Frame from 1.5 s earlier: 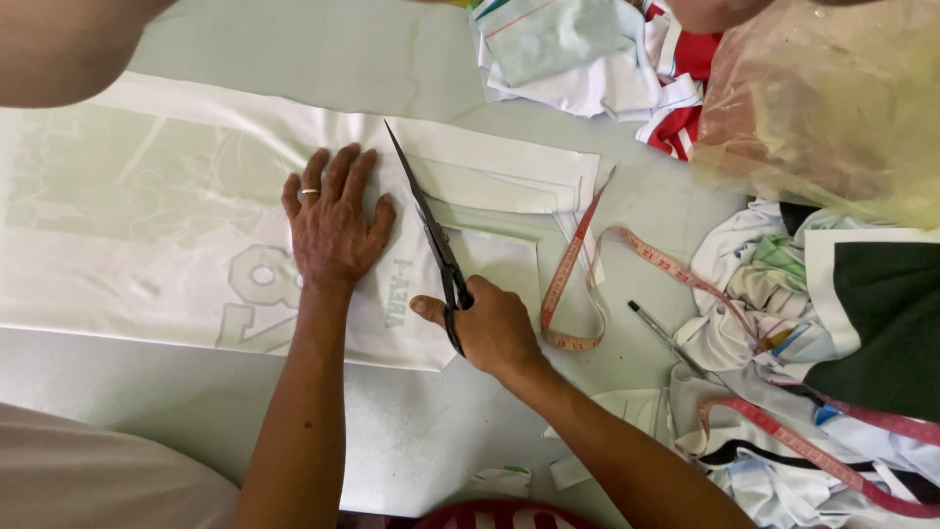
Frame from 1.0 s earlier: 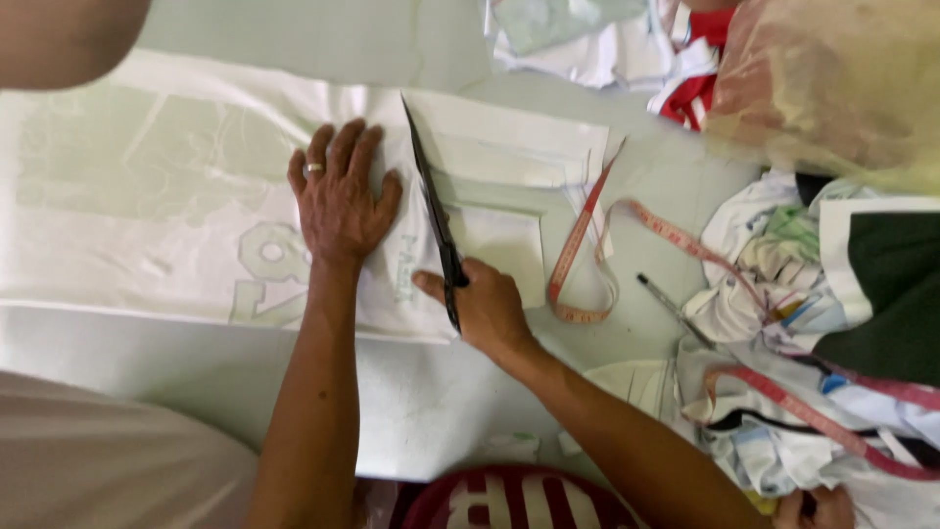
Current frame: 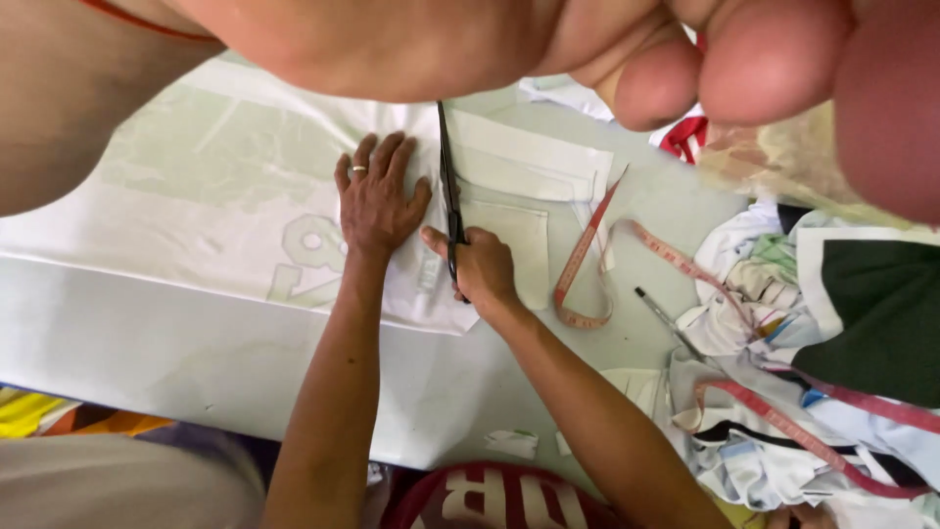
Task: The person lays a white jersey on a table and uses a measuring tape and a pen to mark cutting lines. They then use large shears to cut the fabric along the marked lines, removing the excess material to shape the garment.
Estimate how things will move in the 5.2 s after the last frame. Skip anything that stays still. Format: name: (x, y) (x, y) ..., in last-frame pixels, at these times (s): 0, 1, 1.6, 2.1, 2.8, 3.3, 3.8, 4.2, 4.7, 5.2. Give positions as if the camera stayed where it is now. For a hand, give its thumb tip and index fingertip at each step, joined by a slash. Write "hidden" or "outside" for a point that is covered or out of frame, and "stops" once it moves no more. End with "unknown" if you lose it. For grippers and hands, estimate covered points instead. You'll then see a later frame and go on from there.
large black shears: (451, 206) (688, 311) stops
white jersey panel with green print: (250, 198) (261, 201) (265, 198) (270, 202) (265, 208) (269, 234) (271, 242) (281, 247) (286, 245) (274, 243)
left hand: (423, 188)/(412, 143) (458, 293)/(439, 246) (463, 298)/(448, 253) (458, 301)/(442, 254) (161, 297)/(115, 268) (82, 295)/(36, 267) (77, 293)/(32, 267) (128, 187)/(112, 162) (163, 220)/(130, 197) (212, 301)/(173, 275)
right hand: (419, 235)/(450, 264) (664, 371)/(693, 373) (548, 250)/(540, 213) (546, 278)/(556, 247) (498, 300)/(521, 270) (447, 335)/(484, 299) (504, 337)/(536, 313) (488, 333)/(533, 303) (652, 381)/(678, 365) (691, 396)/(706, 372)

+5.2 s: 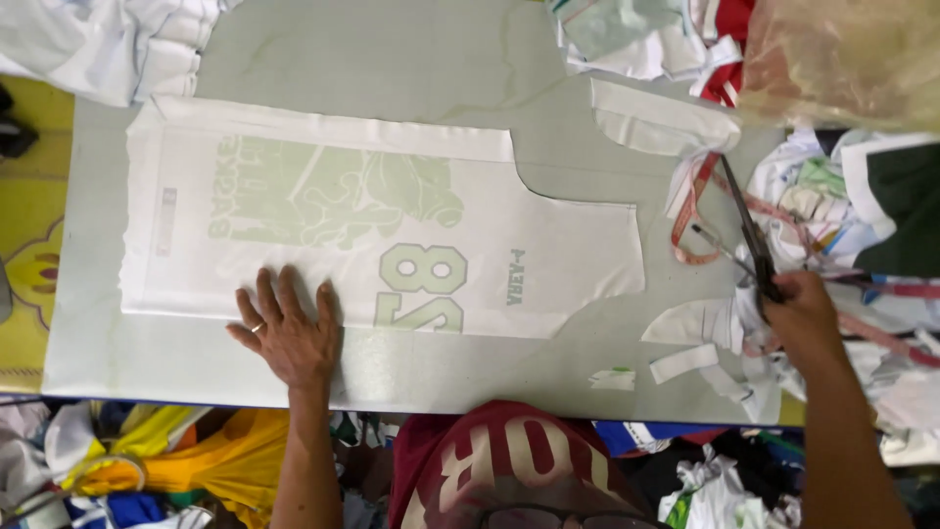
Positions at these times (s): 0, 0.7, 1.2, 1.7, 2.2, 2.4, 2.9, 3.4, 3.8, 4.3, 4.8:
large black shears: (754, 238) (608, 184) (583, 171) (588, 171) (551, 168) (555, 167) (635, 177) (590, 172) (588, 175) (581, 170) (564, 171)
white jersey panel with green print: (367, 228) (375, 211) (371, 206) (374, 207) (369, 213) (369, 211) stops
right hand: (765, 307)/(774, 285) (650, 203)/(658, 203) (621, 195)/(641, 177) (620, 204)/(654, 167) (585, 196)/(611, 179) (593, 195)/(616, 178) (668, 209)/(680, 196) (637, 208)/(649, 185) (641, 206)/(661, 182) (622, 210)/(646, 184) (604, 211)/(637, 178)

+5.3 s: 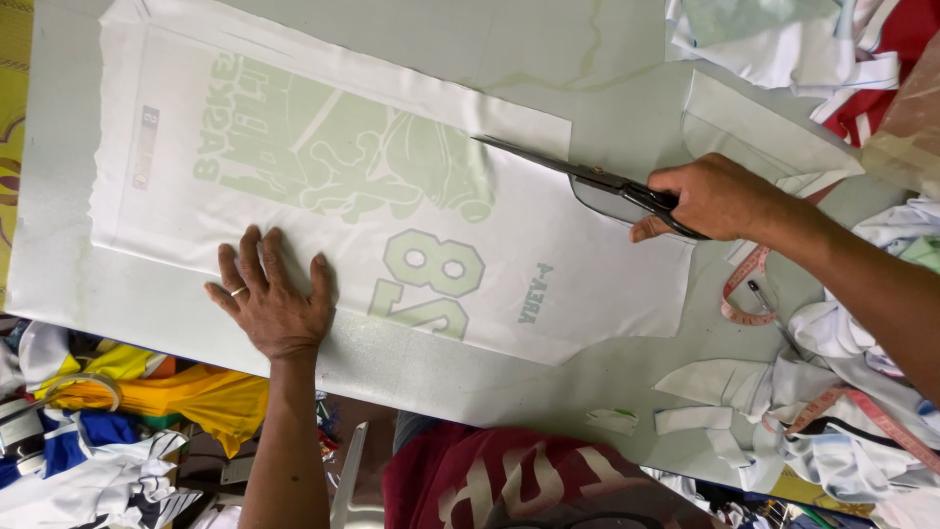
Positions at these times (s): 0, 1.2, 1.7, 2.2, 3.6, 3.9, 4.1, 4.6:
large black shears: (602, 179) (503, 138) (458, 126) (408, 111) (217, 36) (203, 25) (177, 18) (276, 133)
white jersey panel with green print: (374, 179) (366, 184) (356, 171) (342, 162) (331, 170) (333, 172) (335, 173) (381, 206)
long white fabric strip: hidden hidden hidden hidden hidden hidden (391, 59) (341, 62)
left hand: (318, 258)/(270, 230) (233, 146)/(210, 134) outside outside outside unknown
right hand: (628, 241)/(687, 210) (539, 198)/(584, 167) (488, 189)/(531, 160) (436, 176)/(485, 144) (252, 105)/(320, 81) (231, 95)/(297, 68) (206, 87)/(273, 63) (304, 216)/(352, 189)

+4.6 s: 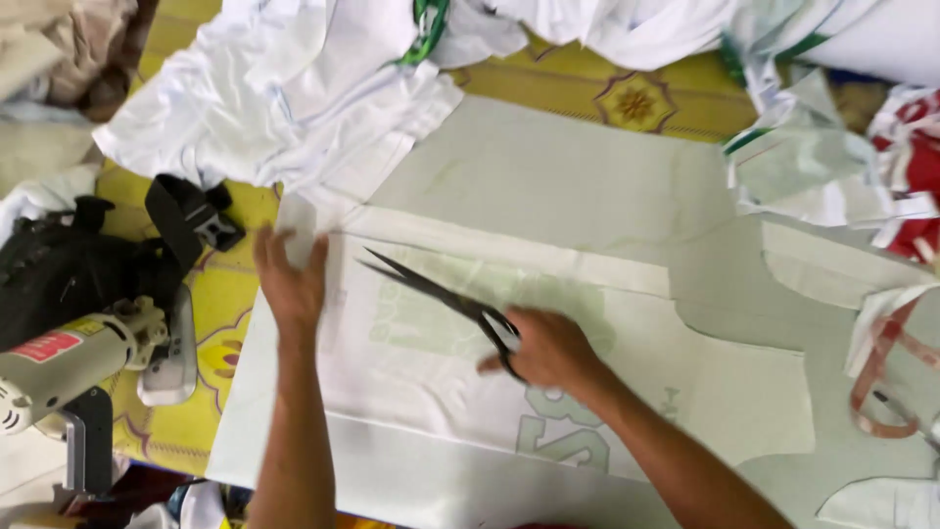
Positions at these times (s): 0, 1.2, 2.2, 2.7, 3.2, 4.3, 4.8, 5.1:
large black shears: (458, 304) (872, 497) outside outside (603, 524) (582, 459) (577, 421) (582, 435)
white jersey panel with green print: (543, 353) (479, 355) (691, 397) (685, 390) (692, 394) (690, 384) (696, 383) (694, 371)
short white fabric strip: hidden hidden hidden hidden hidden hidden (549, 416) (533, 378)
left hand: (337, 244)/(306, 234) (619, 398)/(584, 375) (572, 498)/(560, 481) (576, 508)/(574, 510) (573, 509)/(573, 516) (570, 518)/outside (571, 515)/outside (535, 427)/(536, 422)
right hand: (485, 367)/(513, 340) outside outside outside outside (580, 493)/(596, 522) (572, 450)/(589, 477) (571, 476)/(596, 498)

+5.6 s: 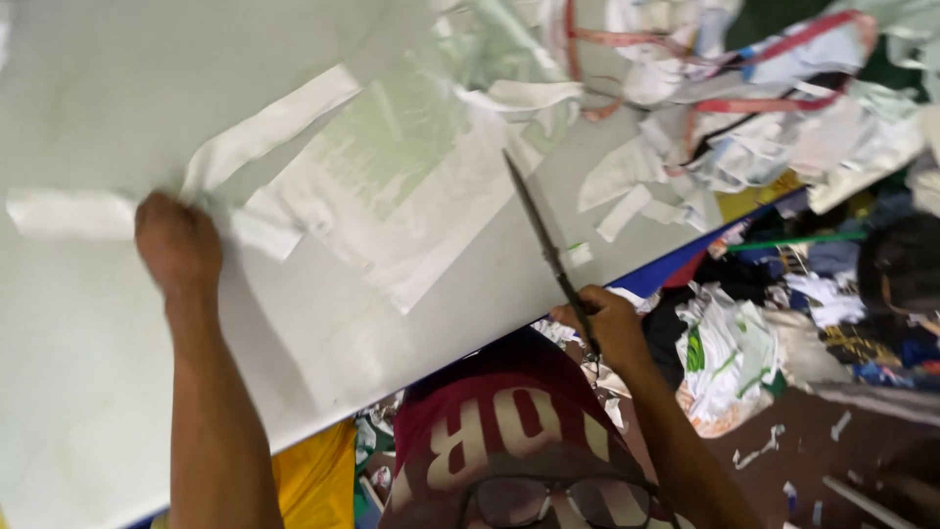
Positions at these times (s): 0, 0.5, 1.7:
large black shears: (552, 257) (751, 159) (599, 146)
white jersey panel with green print: (411, 162) (411, 162) (269, 274)
left hand: (200, 211)/(196, 214) (596, 236)/(615, 202) (304, 296)/(235, 288)
right hand: (552, 313)/(567, 316) (719, 217)/(730, 229) (608, 207)/(608, 161)

